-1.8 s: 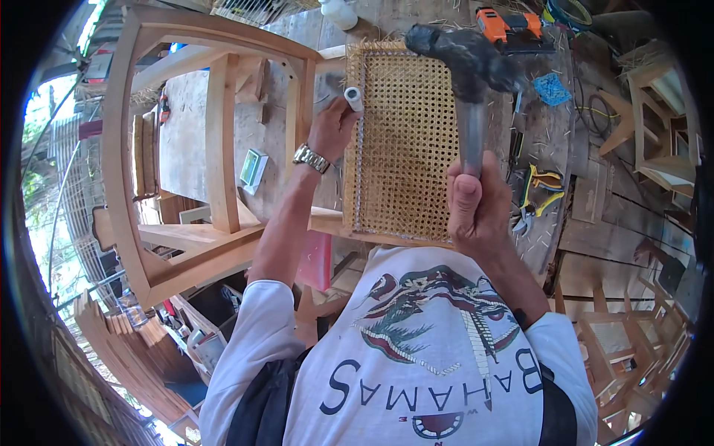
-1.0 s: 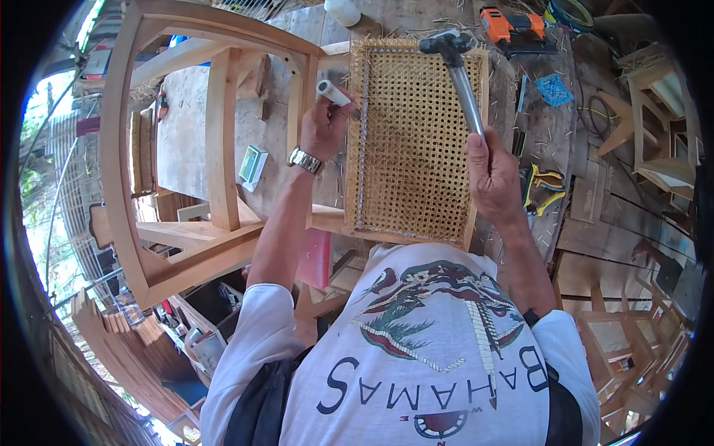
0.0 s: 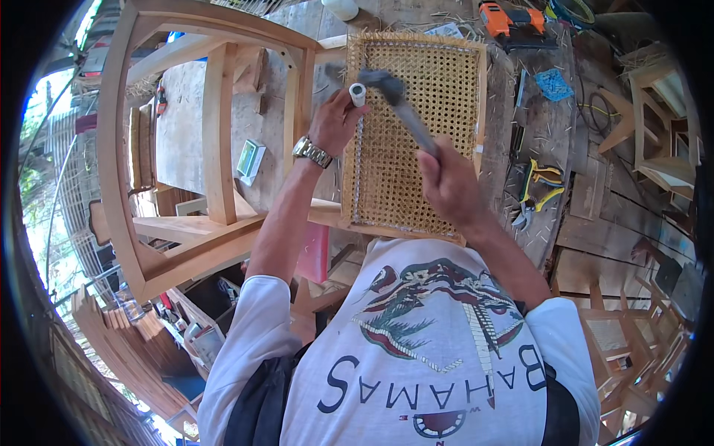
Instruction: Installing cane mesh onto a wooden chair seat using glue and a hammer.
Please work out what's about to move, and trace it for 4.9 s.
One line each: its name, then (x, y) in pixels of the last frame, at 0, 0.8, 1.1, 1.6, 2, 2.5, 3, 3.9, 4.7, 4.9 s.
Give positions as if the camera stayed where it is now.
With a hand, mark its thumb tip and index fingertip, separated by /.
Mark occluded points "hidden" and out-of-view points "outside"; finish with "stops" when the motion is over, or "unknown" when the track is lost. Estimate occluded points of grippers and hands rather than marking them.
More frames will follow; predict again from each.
ball-peen hammer with metal handle: (407, 115) (437, 114) (417, 114) (445, 111) (399, 122) (429, 106) (427, 115) (445, 109) (401, 143) (423, 122)
chisel with white pipe handle: (358, 97) (353, 102) (357, 102) (336, 103) (358, 104) (326, 104) (345, 116) (329, 121) (358, 122) (339, 119)
left hand: (364, 109)/(361, 96) (361, 113)/(356, 103) (363, 112)/(355, 107) (351, 114)/(346, 104) (365, 116)/(356, 107) (344, 112)/(340, 103) (355, 125)/(350, 115) (346, 128)/(343, 119) (363, 132)/(356, 124) (351, 129)/(350, 122)
right hand: (421, 148)/(428, 153) (424, 160)/(433, 163) (414, 151)/(428, 154) (454, 159)/(458, 168) (425, 160)/(431, 166) (445, 148)/(451, 156) (447, 161)/(453, 168) (451, 162)/(456, 168) (419, 175)/(429, 177) (437, 167)/(445, 172)

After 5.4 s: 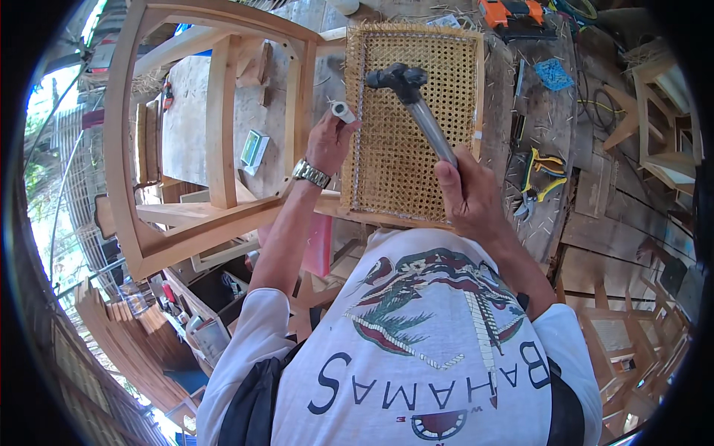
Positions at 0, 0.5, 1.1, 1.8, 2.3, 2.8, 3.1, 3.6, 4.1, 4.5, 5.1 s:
ball-peen hammer with metal handle: (423, 116) (392, 125) (421, 121) (419, 121) (426, 119) (424, 129) (411, 131) (406, 124) (369, 153) (402, 149) (396, 156)
chisel with white pipe handle: (345, 114) (354, 113) (346, 123) (328, 124) (344, 123) (329, 121) (338, 121) (340, 124) (349, 121) (338, 127) (353, 134)
left hand: (354, 123)/(352, 113) (358, 122)/(355, 114) (355, 130)/(352, 123) (343, 128)/(340, 121) (352, 133)/(349, 125) (346, 129)/(341, 120) (351, 131)/(346, 121) (351, 132)/(346, 123) (353, 135)/(352, 124) (348, 136)/(345, 128) (358, 142)/(353, 134)
right hand: (437, 165)/(442, 171) (414, 155)/(428, 157) (437, 171)/(447, 175) (432, 163)/(444, 169) (434, 180)/(441, 184) (435, 185)/(437, 190) (427, 181)/(431, 186) (416, 184)/(420, 189) (403, 172)/(415, 170) (422, 187)/(434, 191) (410, 188)/(421, 187)

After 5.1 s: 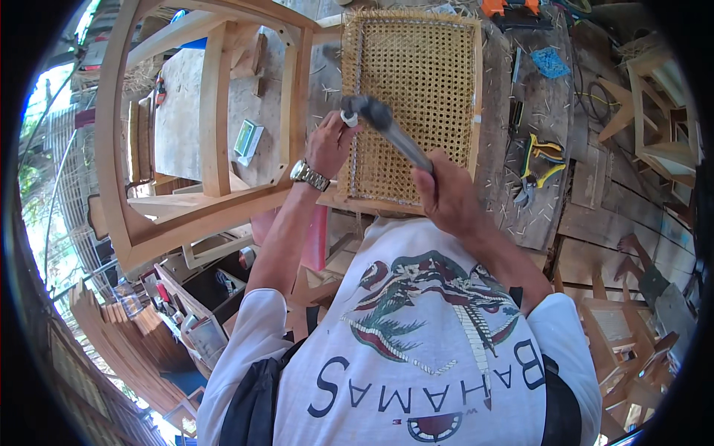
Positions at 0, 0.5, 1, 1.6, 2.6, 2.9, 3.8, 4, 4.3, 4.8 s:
ball-peen hammer with metal handle: (396, 136) (410, 132) (390, 145) (422, 128) (384, 150) (388, 139) (380, 152) (384, 150) (416, 144) (377, 166)
chisel with white pipe handle: (350, 118) (327, 122) (354, 128) (320, 123) (346, 133) (343, 129) (344, 138) (344, 134) (323, 141) (336, 148)
left hand: (355, 126)/(350, 119) (341, 128)/(339, 121) (356, 133)/(351, 124) (335, 128)/(333, 121) (350, 139)/(348, 129) (349, 138)/(346, 129) (352, 146)/(348, 138) (347, 143)/(346, 136) (336, 146)/(334, 140) (342, 151)/(344, 142)
right hand: (412, 168)/(422, 168) (428, 171)/(439, 177) (415, 176)/(427, 178) (437, 170)/(447, 174) (415, 181)/(425, 182) (413, 172)/(426, 173) (408, 185)/(422, 185) (408, 182)/(423, 180) (431, 187)/(442, 189) (407, 195)/(421, 192)

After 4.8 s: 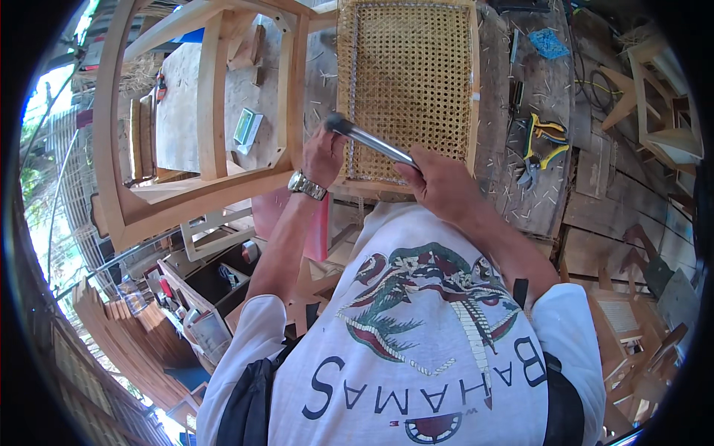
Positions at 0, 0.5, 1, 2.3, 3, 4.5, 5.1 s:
ball-peen hammer with metal handle: (373, 142) (397, 124) (395, 126) (372, 151) (401, 132) (396, 147) (371, 161)
chisel with white pipe handle: (334, 129) (313, 125) (335, 132) (336, 139) (329, 142) (325, 148) (338, 148)
left hand: (340, 133)/(341, 124) (330, 130)/(329, 123) (343, 139)/(340, 130) (339, 143)/(342, 134) (340, 147)/(337, 140) (337, 155)/(334, 147) (340, 158)/(341, 149)
right hand: (404, 169)/(419, 168) (416, 163)/(430, 165) (418, 174)/(428, 176) (400, 179)/(414, 178) (425, 173)/(435, 174) (419, 185)/(434, 188) (399, 192)/(416, 189)

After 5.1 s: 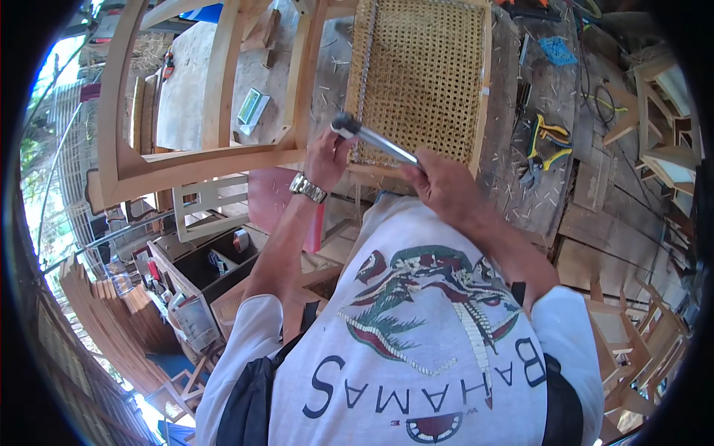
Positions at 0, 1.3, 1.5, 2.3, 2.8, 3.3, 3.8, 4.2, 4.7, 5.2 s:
ball-peen hammer with metal handle: (378, 140) (376, 132) (377, 139) (400, 132) (364, 173) (403, 138) (394, 138) (380, 169) (402, 149) (540, 135)
chisel with white pipe handle: (344, 130) (344, 134) (335, 133) (328, 144) (339, 146) (320, 142) (334, 149) (342, 161) (346, 159) (293, 117)
left hand: (345, 141)/(346, 132) (349, 144)/(347, 136) (344, 145)/(342, 139) (341, 151)/(340, 142) (338, 155)/(349, 148) (337, 149)/(334, 142) (345, 157)/(344, 148) (347, 164)/(349, 153) (350, 164)/(350, 152) (312, 123)/(313, 122)
right hand: (405, 174)/(422, 173) (406, 174)/(421, 175) (408, 168)/(422, 169) (425, 174)/(439, 180) (403, 197)/(416, 189) (428, 178)/(443, 185) (424, 178)/(437, 183) (409, 193)/(421, 187) (433, 180)/(443, 180) (530, 157)/(523, 175)

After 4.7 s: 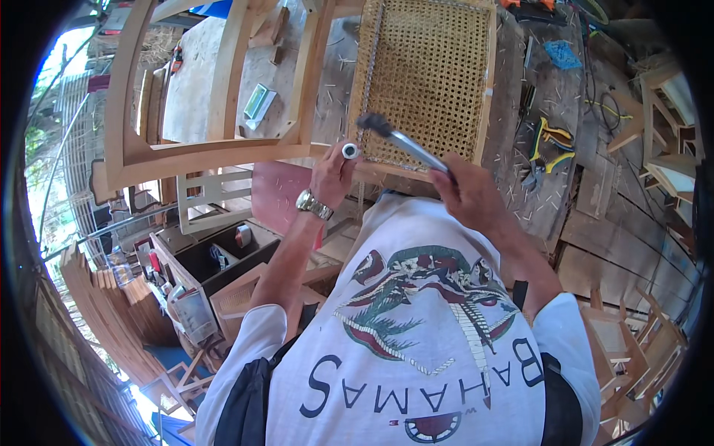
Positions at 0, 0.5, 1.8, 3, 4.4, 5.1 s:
ball-peen hammer with metal handle: (406, 144) (545, 137) (525, 144) (521, 141) (521, 140) (424, 162)
chisel with white pipe handle: (350, 153) (301, 109) (346, 139) (345, 136) (331, 126) (375, 140)
left hand: (354, 158)/(355, 147) (318, 116)/(320, 115) (357, 154)/(349, 158) (362, 155)/(343, 134) (345, 131)/(333, 118) (368, 145)/(375, 129)
right hand: (435, 176)/(445, 177) (534, 159)/(526, 177) (508, 161)/(510, 175) (505, 157)/(506, 172) (504, 156)/(506, 172) (452, 182)/(461, 181)

